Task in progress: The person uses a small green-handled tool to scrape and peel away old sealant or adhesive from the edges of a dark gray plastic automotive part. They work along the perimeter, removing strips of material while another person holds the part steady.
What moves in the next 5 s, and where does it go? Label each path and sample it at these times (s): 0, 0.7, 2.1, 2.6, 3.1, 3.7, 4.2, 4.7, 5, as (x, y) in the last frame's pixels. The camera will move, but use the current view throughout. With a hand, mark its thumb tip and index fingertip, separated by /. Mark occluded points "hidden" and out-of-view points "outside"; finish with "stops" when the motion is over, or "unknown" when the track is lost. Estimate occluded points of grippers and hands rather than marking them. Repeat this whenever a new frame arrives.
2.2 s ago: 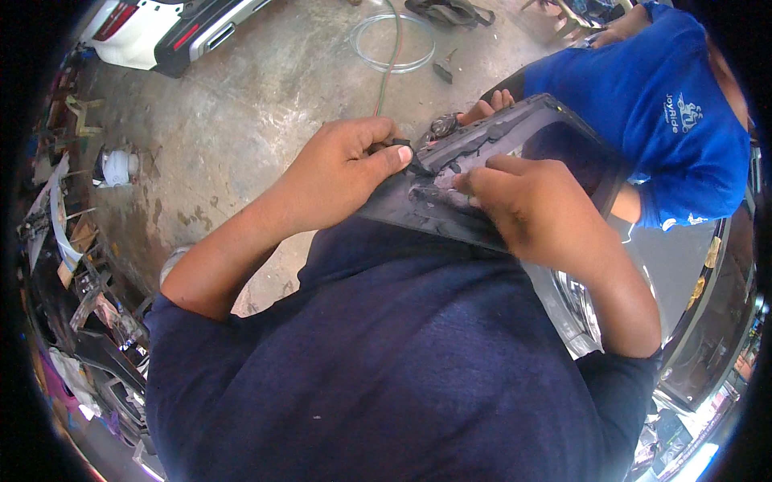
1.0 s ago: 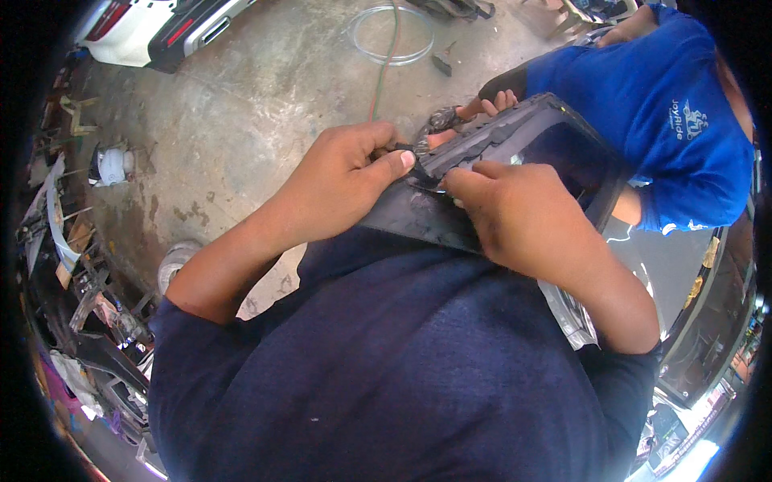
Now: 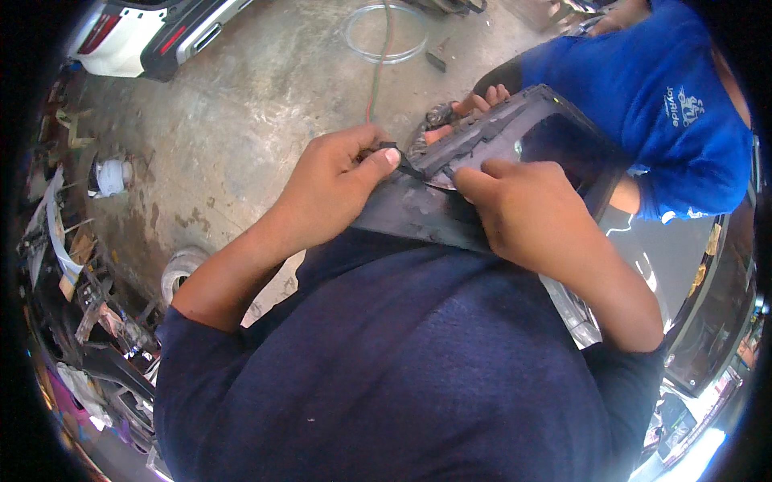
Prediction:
dark gray triangular car window panel: (464, 202) (463, 207) (467, 206) (467, 206) (470, 203) (479, 198) (479, 181) stops
small scraping blade: (445, 188) (441, 184) (452, 181) (453, 180) (453, 175) (470, 173) (463, 155) (456, 149) (463, 155)
black sealant strip: (398, 158) (397, 159) (394, 158) (393, 157) (392, 150) (398, 145) (397, 155) (411, 100) (409, 101)
left hand: (392, 156)/(387, 167) (385, 152)/(384, 160) (380, 147)/(389, 155) (375, 145)/(385, 155) (372, 139)/(382, 149) (379, 134)/(387, 143) (421, 177)/(432, 131) (441, 132)/(420, 133) (442, 130)/(424, 136)
right hand: (488, 208)/(470, 186) (477, 200)/(461, 179) (484, 194)/(477, 183) (489, 197)/(475, 177) (490, 191)/(475, 171) (501, 188)/(491, 174) (495, 170)/(494, 159) (497, 171)/(481, 151) (502, 170)/(496, 159)

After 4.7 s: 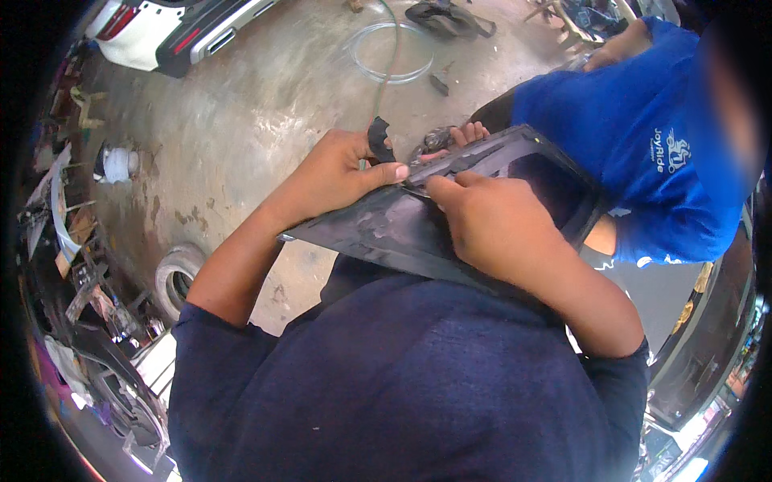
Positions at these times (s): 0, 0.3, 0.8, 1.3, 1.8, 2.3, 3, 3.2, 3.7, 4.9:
dark gray triangular car window panel: (440, 219) (443, 224) (446, 228) (448, 231) (449, 234) (458, 228) (462, 230) (463, 231) (466, 230) (470, 231)
small scraping blade: (419, 193) (425, 199) (430, 199) (433, 201) (434, 206) (466, 202) (444, 208) (458, 206) (456, 201) (470, 198)
black sealant strip: (380, 143) (378, 145) (376, 147) (376, 149) (374, 154) (373, 153) (374, 158) (373, 158) (373, 154) (366, 153)
left hand: (405, 176)/(388, 175) (405, 175)/(390, 178) (406, 174)/(390, 179) (404, 175)/(389, 181) (401, 178)/(384, 177) (402, 171)/(387, 166) (398, 171)/(386, 171) (395, 172)/(383, 172) (398, 165)/(383, 163) (392, 159)/(378, 156)
right hand: (455, 216)/(443, 195) (461, 215)/(457, 203) (466, 215)/(458, 204) (465, 220)/(457, 204) (469, 217)/(461, 208) (497, 216)/(491, 205) (480, 223)/(470, 209) (485, 216)/(481, 208) (485, 216)/(478, 203) (495, 208)/(492, 201)

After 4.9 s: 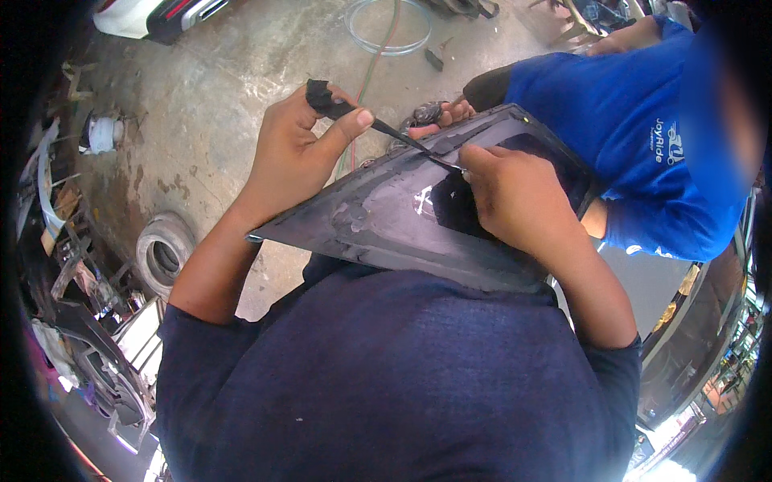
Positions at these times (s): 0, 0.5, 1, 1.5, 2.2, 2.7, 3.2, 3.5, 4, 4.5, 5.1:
small scraping blade: (452, 166) (445, 161) (460, 164) (461, 165) (440, 157) (444, 168) (471, 163) (442, 164) (446, 163) stops
black sealant strip: (341, 111) (335, 105) (351, 97) (384, 91) (394, 119) (399, 121) (394, 122) (396, 126) (395, 125) (392, 121) (388, 128)
left hand: (368, 118)/(354, 115) (363, 112)/(351, 110) (372, 113)/(363, 113) (418, 145)/(424, 126) (432, 138)/(418, 126) (429, 134)/(411, 128) (430, 135)/(410, 130) (433, 133)/(411, 130) (430, 130)/(411, 128) (424, 125)/(413, 122) (424, 129)/(409, 124)
right hand: (478, 179)/(476, 171) (473, 177)/(470, 169) (484, 177)/(481, 167) (487, 181)/(479, 168) (478, 184)/(464, 164) (484, 190)/(467, 170) (501, 187)/(488, 167) (477, 188)/(462, 169) (485, 184)/(465, 167) stops

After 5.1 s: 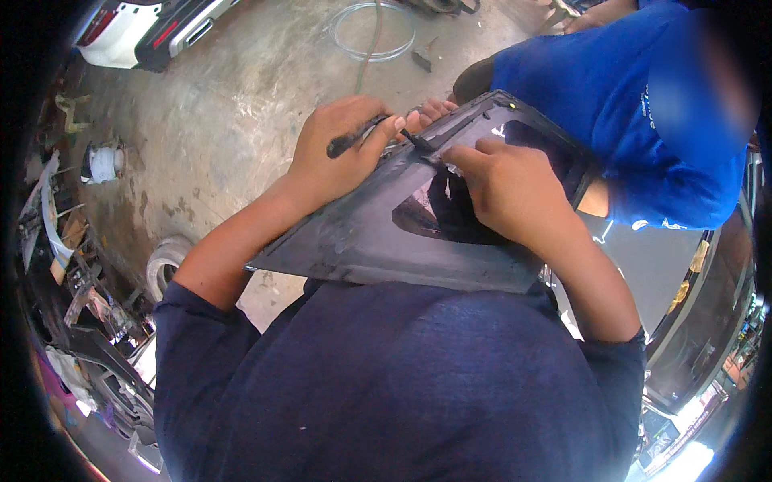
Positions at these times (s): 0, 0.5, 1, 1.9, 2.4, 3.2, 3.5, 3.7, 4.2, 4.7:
small scraping blade: (433, 159) (439, 167) (464, 159) (468, 145) (452, 142) (465, 139) (457, 145) (465, 143) (467, 141) (472, 137)
black sealant strip: (365, 128) (366, 135) (363, 128) (359, 114) (358, 92) (355, 97) (355, 102) (352, 114) (348, 122) (345, 125)
left hand: (401, 125)/(387, 122) (399, 129)/(386, 129) (394, 121)/(381, 124) (388, 106)/(376, 109) (424, 135)/(423, 117) (432, 107)/(418, 107) (429, 108)/(414, 110) (427, 110)/(414, 112) (424, 106)/(407, 104) (418, 101)/(405, 100)
right hand: (474, 178)/(457, 162) (478, 180)/(457, 165) (499, 176)/(475, 161) (500, 160)/(486, 146) (485, 156)/(469, 141) (492, 154)/(481, 143) (489, 159)/(477, 146) (495, 157)/(485, 145) (492, 154)/(478, 140) (498, 149)/(480, 134)

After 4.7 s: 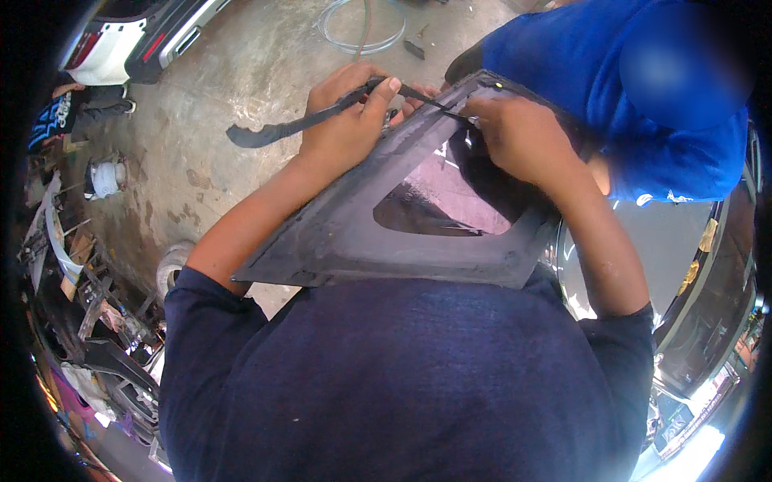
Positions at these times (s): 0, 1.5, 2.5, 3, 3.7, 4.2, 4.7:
dark gray triangular car window panel: (434, 190) (441, 190) (433, 199) stops
small scraping blade: (458, 117) (505, 107) (459, 125) (460, 121) (465, 122) (463, 119) (470, 115)
black sealant strip: (323, 114) (455, 59) (429, 84) (430, 79) (424, 73) (421, 69) (418, 65)
left hand: (396, 82)/(383, 84) (463, 121)/(455, 88) (446, 102)/(424, 107) (449, 102)/(424, 103) (441, 99)/(427, 101) (439, 91)/(424, 100) (433, 84)/(420, 88)
right hand: (486, 127)/(466, 114) (525, 124)/(511, 104) (494, 136)/(470, 117) (492, 131)/(471, 117) (486, 127)/(470, 117) (488, 125)/(471, 113) (492, 120)/(481, 113)

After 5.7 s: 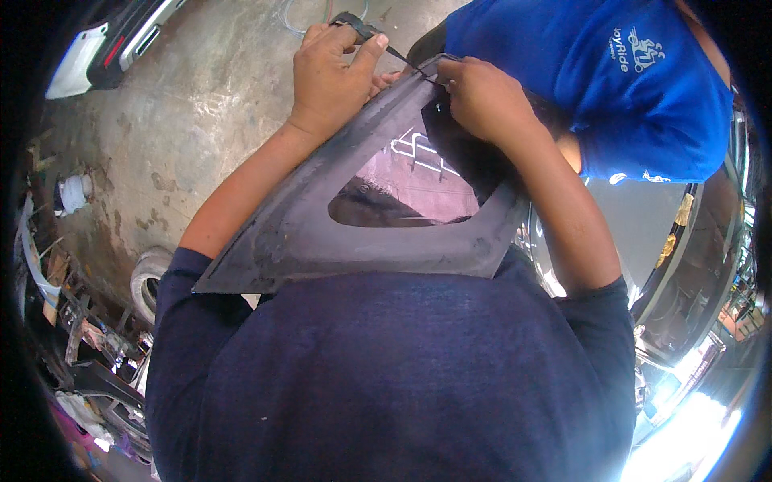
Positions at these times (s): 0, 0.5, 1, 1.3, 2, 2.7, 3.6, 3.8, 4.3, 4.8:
dark gray triangular car window panel: (398, 186) (397, 187) (397, 190) (398, 189) (399, 184) (404, 194) stops
small scraping blade: (433, 82) (429, 79) (434, 79) (439, 77) (446, 70) (439, 74) (438, 73) (445, 77) (446, 73) (457, 84)
black sealant strip: (359, 25) (355, 26) (354, 23) (357, 21) (436, 37) (435, 53) (434, 53) (438, 52) (437, 50) (445, 61)
left hand: (385, 42)/(371, 46) (382, 42)/(366, 47) (382, 38)/(362, 45) (384, 36)/(363, 38) (425, 70)/(427, 27) (432, 51)/(418, 56) (423, 44)/(412, 46) (425, 43)/(414, 46) (422, 38)/(414, 44) (434, 72)/(433, 66)
right hand: (460, 94)/(439, 73) (456, 95)/(437, 75) (457, 92)/(441, 73) (462, 92)/(444, 71) (469, 89)/(449, 66) (458, 92)/(442, 71) (463, 90)/(445, 69) (462, 89)/(448, 72) (462, 86)/(453, 72) (478, 99)/(464, 79)

